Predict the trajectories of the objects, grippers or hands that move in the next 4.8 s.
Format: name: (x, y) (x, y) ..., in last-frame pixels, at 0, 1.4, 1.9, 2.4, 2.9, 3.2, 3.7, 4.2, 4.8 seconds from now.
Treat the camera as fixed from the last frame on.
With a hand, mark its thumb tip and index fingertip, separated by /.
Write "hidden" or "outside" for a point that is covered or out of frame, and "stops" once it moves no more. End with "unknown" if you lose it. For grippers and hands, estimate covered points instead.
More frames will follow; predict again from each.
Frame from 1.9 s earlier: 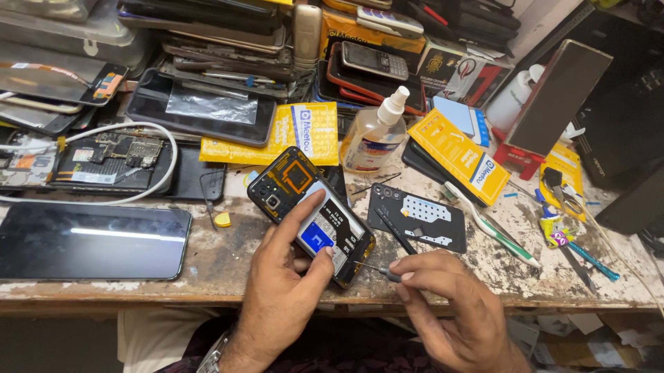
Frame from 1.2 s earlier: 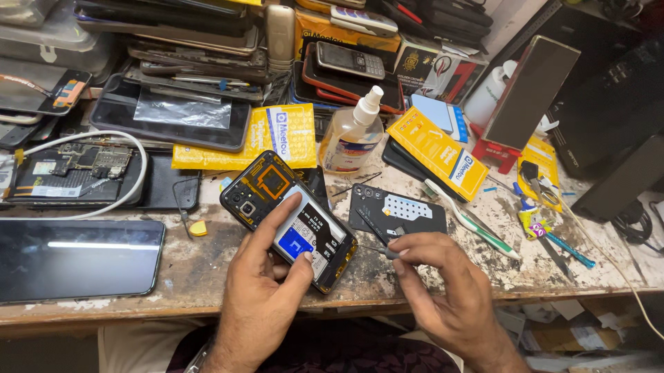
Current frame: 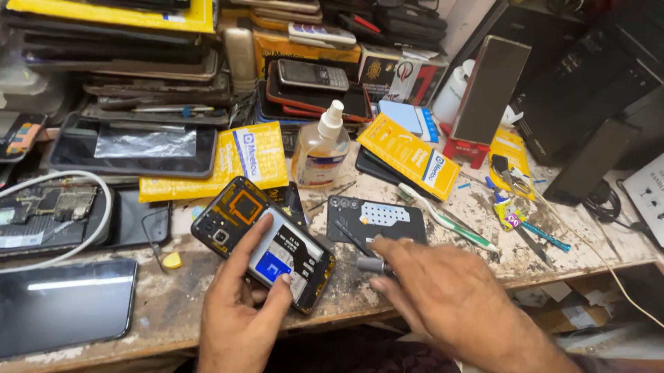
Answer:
opened smartphone with exposed battery: (265, 243) (272, 241) (273, 242) (273, 239) (278, 242) (283, 244) (284, 250) (284, 255) (275, 267)
silver precision screwdriver: (373, 265) (373, 270) (382, 264) (375, 264) (413, 252) (433, 234) (429, 230) (424, 226) (343, 270)
left hand: (286, 279)/(267, 220) (290, 277)/(271, 218) (294, 275)/(276, 213) (292, 275)/(270, 214) (298, 277)/(272, 215) (302, 277)/(280, 219) (303, 283)/(284, 224) (298, 281)/(296, 240) (290, 272)/(294, 265)
right hand: (383, 283)/(388, 261) (374, 286)/(367, 259) (382, 286)/(381, 260) (379, 279)/(370, 249) (414, 261)/(421, 245) (441, 245)/(443, 238) (433, 241)/(434, 233) (424, 235)/(427, 226) (357, 286)/(358, 273)

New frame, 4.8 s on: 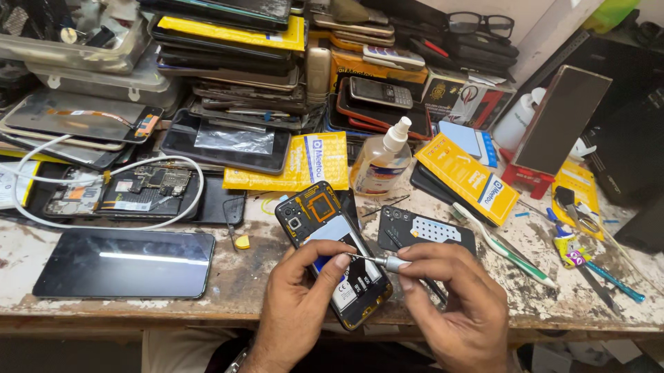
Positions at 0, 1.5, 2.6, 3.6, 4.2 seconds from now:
opened smartphone with exposed battery: (333, 255) (326, 240) (328, 245) (332, 251) (328, 247)
silver precision screwdriver: (395, 264) (416, 290) hidden (418, 300) (404, 294)
right hand: (406, 281)/(409, 268) (426, 315)/(428, 299) (426, 332)/(407, 297) (429, 324)/(418, 297) (408, 316)/(402, 287)

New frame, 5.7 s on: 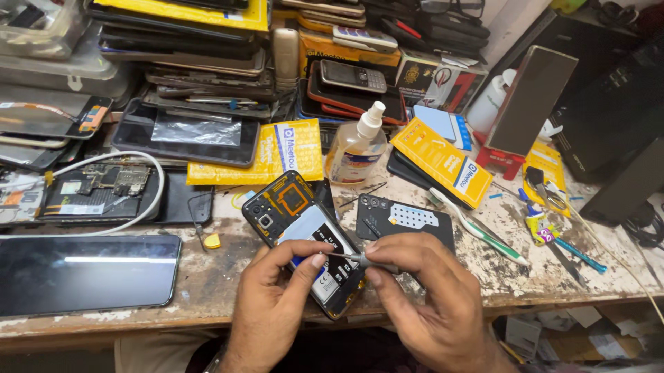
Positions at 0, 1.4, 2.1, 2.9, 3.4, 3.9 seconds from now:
opened smartphone with exposed battery: (306, 243) (290, 231) (296, 236) (302, 237) (313, 236) (321, 238)
silver precision screwdriver: (367, 260) (378, 283) (360, 287) (375, 294) (381, 291) (404, 296)
left hand: (322, 261)/(328, 251) (305, 263)/(309, 224) (310, 269)/(314, 225) (316, 269)/(315, 227) (325, 269)/(324, 227) (332, 271)/(329, 229)
right hand: (372, 274)/(380, 252) (380, 294)/(378, 279) (361, 310)/(353, 275) (384, 314)/(391, 286) (396, 322)/(388, 295) (415, 327)/(404, 296)

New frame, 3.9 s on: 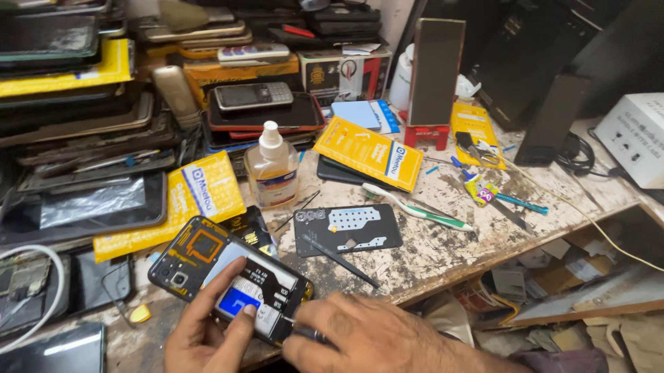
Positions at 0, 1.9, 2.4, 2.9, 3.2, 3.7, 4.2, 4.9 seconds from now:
opened smartphone with exposed battery: (231, 280) (212, 277) (231, 277) (247, 277) (256, 277) (254, 282) (257, 284) (257, 297)
silver precision screwdriver: (305, 328) hidden hidden (443, 255) (419, 248) (431, 251) (429, 253) (330, 301)
right hand: (324, 357)/(301, 330) (281, 317)/(280, 299) unknown

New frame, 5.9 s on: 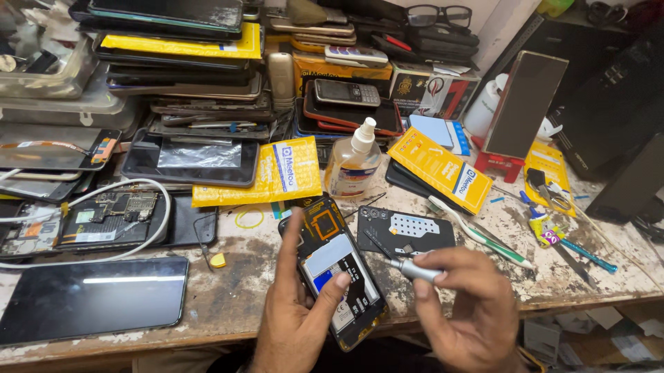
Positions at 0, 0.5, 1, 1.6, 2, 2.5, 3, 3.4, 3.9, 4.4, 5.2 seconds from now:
opened smartphone with exposed battery: (333, 271) (332, 289) (331, 291) (328, 293) (328, 298) (329, 307) (331, 315) (316, 310) (319, 295) (324, 293) (320, 301)
silver precision screwdriver: (419, 271) (375, 238) (364, 237) (348, 244) hidden hidden hidden (440, 297) (490, 238) (496, 253) (496, 253)
left hand: (342, 279)/(304, 215) (334, 289)/(278, 216) (332, 293)/(278, 216) (328, 298)/(277, 221) (330, 303)/(275, 228) (332, 315)/(273, 237) (331, 318)/(270, 241) (320, 317)/(252, 243) (319, 296)/(261, 226) (324, 296)/(322, 261) (321, 301)/(326, 273)
right hand: (415, 281)/(442, 274) (390, 249)/(410, 234) (385, 253)/(397, 236) (374, 256)/(373, 222) (374, 258)/(374, 229) (377, 264)/(384, 237) (378, 273)/(372, 245) (414, 246)/(413, 225) (461, 259)/(462, 248) (421, 254)/(423, 245) (396, 248)/(402, 241)

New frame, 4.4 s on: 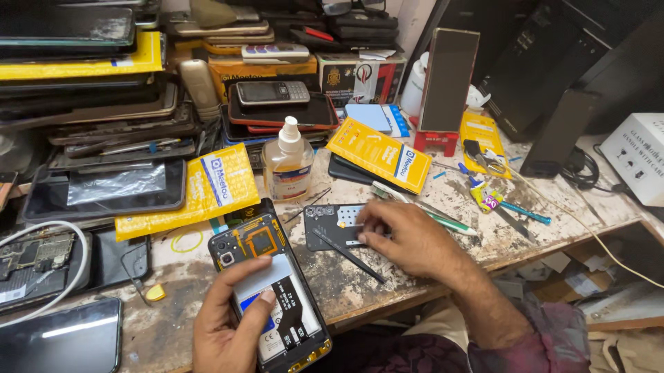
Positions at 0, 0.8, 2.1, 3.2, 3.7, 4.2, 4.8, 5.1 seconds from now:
opened smartphone with exposed battery: (269, 294) (265, 302) (280, 306) (289, 307) (289, 306) (296, 320) (287, 315) (284, 314)
left hand: (269, 297)/(263, 262) (265, 302)/(267, 273) (299, 315)/(295, 299) (299, 300)/(300, 297) (295, 301)/(298, 300) (297, 313)/(305, 312) (285, 295)/(301, 298) (280, 292)/(297, 293)
right hand: (362, 236)/(364, 227) (339, 234)/(344, 227) (285, 316)/(285, 311) (327, 278)/(320, 265) (324, 275)/(316, 268) (317, 312)/(316, 294) (324, 277)/(317, 260) (318, 277)/(311, 261)

